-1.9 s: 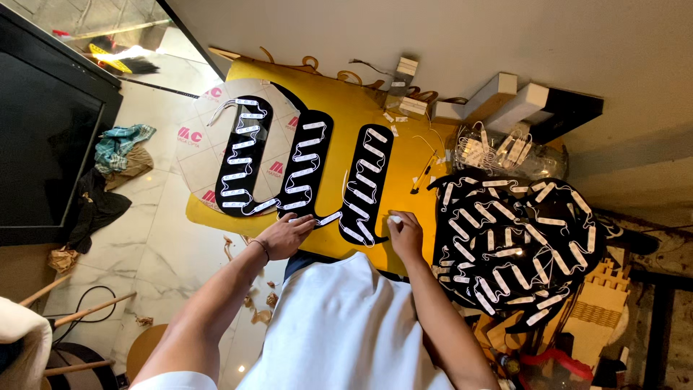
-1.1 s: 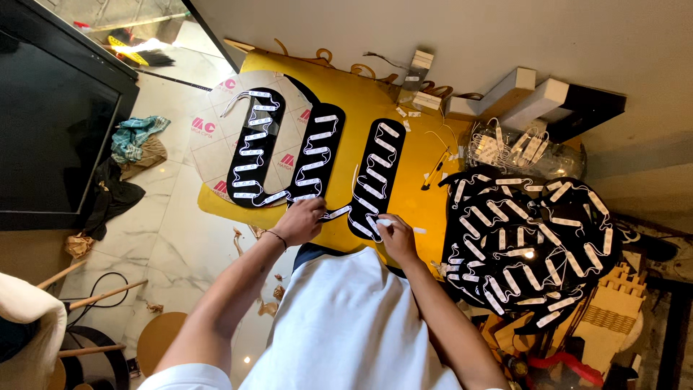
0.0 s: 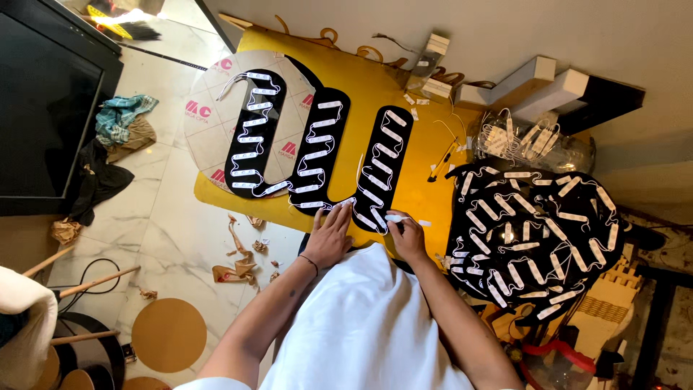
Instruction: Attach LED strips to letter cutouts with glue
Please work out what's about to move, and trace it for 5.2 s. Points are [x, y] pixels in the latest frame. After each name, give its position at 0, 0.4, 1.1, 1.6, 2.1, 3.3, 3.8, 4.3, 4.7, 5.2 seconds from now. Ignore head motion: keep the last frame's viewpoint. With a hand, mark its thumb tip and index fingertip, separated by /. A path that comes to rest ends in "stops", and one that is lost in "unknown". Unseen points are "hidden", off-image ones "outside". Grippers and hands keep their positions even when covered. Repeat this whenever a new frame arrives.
small white glue bottle: [395, 218] [396, 217] [397, 217] [396, 217] [398, 217] [410, 216] stops
right hand: [389, 219]/[387, 213] [390, 218]/[387, 210] [390, 218]/[387, 209] [389, 218]/[388, 210] [389, 218]/[390, 214] [402, 216]/[410, 211] [404, 230]/[413, 227] [361, 206]/[365, 208] stops

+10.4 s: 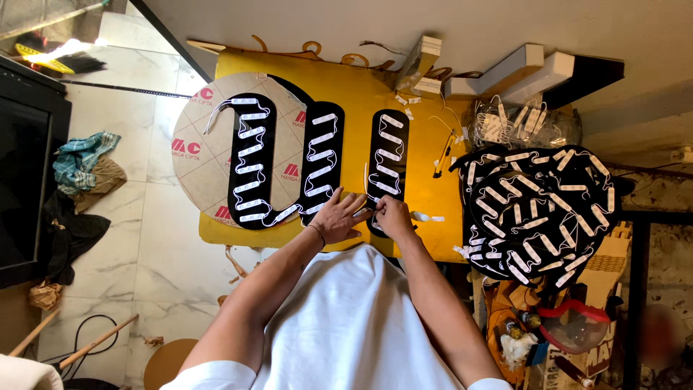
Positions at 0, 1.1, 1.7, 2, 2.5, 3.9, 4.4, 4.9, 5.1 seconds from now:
small white glue bottle: [420, 217] [420, 217] [420, 217] [420, 217] [420, 217] [426, 216] [420, 223] [412, 226] [410, 228]
left hand: [361, 235]/[369, 214] [367, 233]/[374, 212] [373, 247]/[376, 222] [372, 243]/[373, 214] stops
right hand: [379, 213]/[378, 209] [381, 214]/[379, 209] [380, 214]/[382, 210] [378, 214]/[380, 210] [379, 212]/[381, 209] [420, 218]/[427, 218] [415, 227]/[417, 225] [411, 228]/[412, 226] [408, 229]/[409, 227]

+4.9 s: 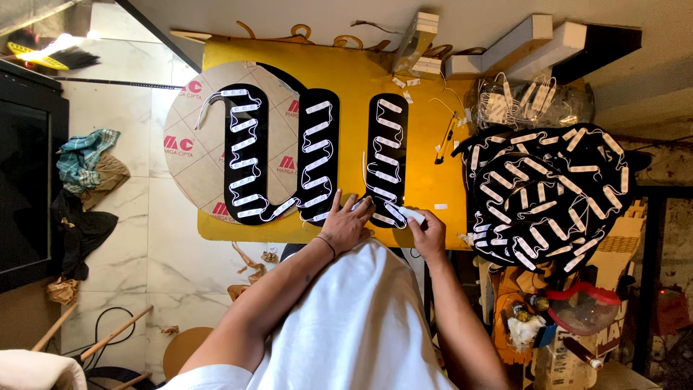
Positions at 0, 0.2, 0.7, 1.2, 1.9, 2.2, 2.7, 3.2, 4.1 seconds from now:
small white glue bottle: [412, 214] [409, 217] [407, 214] [407, 213] [409, 212] [407, 213] [430, 210] [404, 225] hidden
right hand: [410, 217]/[411, 214] [407, 218]/[408, 215] [406, 218]/[408, 214] [406, 217]/[408, 215] [407, 215]/[410, 213] [406, 217]/[408, 213] [423, 218]/[424, 212] [400, 231]/[401, 233] [351, 255]/[352, 254]

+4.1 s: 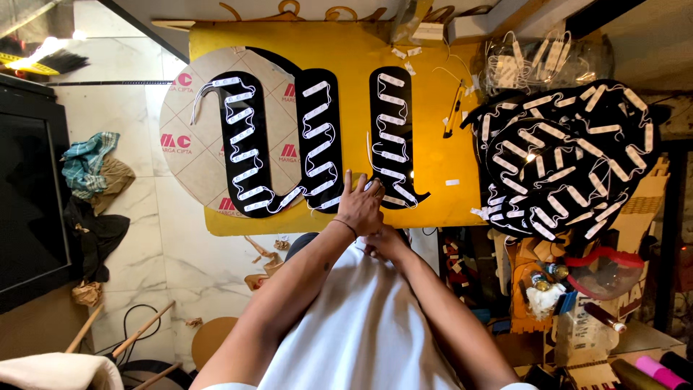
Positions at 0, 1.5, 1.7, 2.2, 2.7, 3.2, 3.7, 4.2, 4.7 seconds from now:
small white glue bottle: hidden hidden hidden hidden hidden hidden [407, 234] [443, 168] [434, 160]
right hand: [363, 240]/[363, 240] [367, 203]/[370, 210] [370, 205]/[372, 210] [371, 209]/[371, 209] [371, 212]/[372, 209] [357, 240]/[355, 237] [398, 239]/[404, 242] [439, 171]/[444, 163] [428, 170]/[434, 153]

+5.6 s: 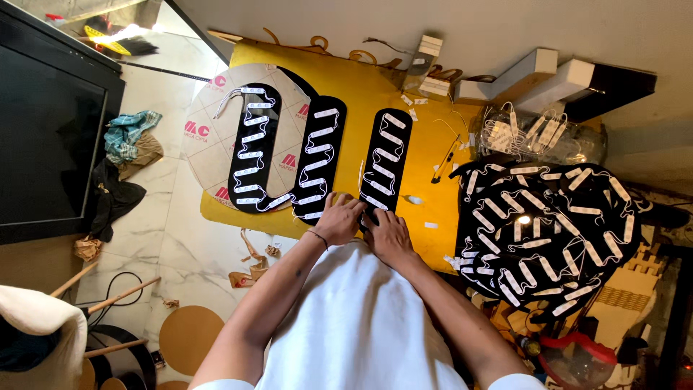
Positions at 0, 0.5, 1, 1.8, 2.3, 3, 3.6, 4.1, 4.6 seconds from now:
left hand: [358, 223]/[363, 210] [365, 186]/[366, 183] [356, 183]/[358, 187] [323, 206]/[336, 201] [341, 221]/[348, 212] [341, 227]/[351, 212] [326, 232]/[333, 220] [324, 224]/[333, 210] [317, 216]/[319, 206]
right hand: [366, 229]/[367, 223] [368, 228]/[364, 218] [369, 228]/[364, 218] [365, 226]/[361, 216] [362, 227]/[359, 215] [360, 229]/[359, 215] [359, 225]/[360, 214] [359, 219]/[356, 210] [411, 227]/[414, 222]

